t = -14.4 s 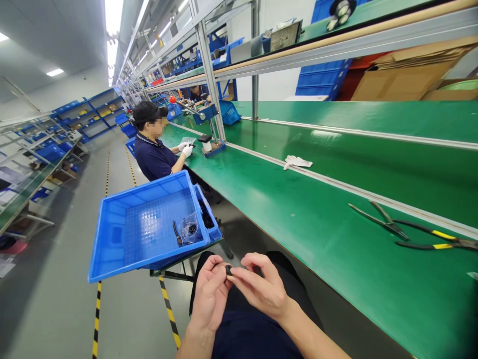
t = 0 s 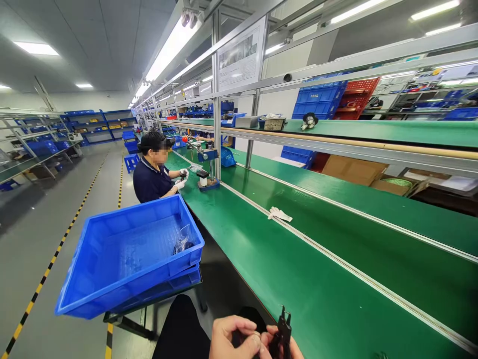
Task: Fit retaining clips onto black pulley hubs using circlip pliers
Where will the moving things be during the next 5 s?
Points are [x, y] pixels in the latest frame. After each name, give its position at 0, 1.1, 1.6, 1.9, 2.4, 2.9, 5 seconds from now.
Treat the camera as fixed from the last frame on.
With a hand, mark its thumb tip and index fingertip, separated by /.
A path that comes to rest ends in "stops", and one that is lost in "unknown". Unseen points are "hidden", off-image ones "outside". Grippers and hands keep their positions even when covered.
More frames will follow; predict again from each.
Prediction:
small metal retaining clip: [258, 334] hidden hidden hidden [233, 307] [236, 309] hidden
black pulley hub: hidden hidden [227, 205] [227, 205] [227, 205] [227, 205] [233, 217]

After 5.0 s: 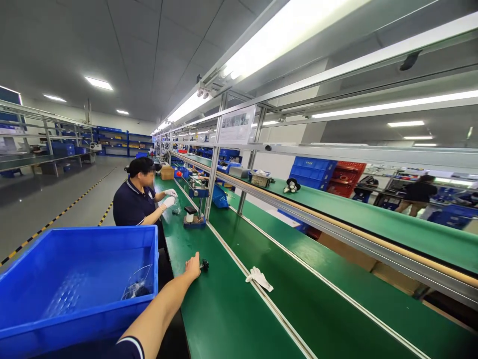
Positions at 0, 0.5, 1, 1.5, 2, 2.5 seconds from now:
black pulley hub: [204, 265] [211, 275] outside outside outside outside
left hand: [203, 267]/[199, 257] [213, 285]/[213, 260] outside/[196, 316] outside/[172, 324] outside/[162, 335] outside/[161, 337]

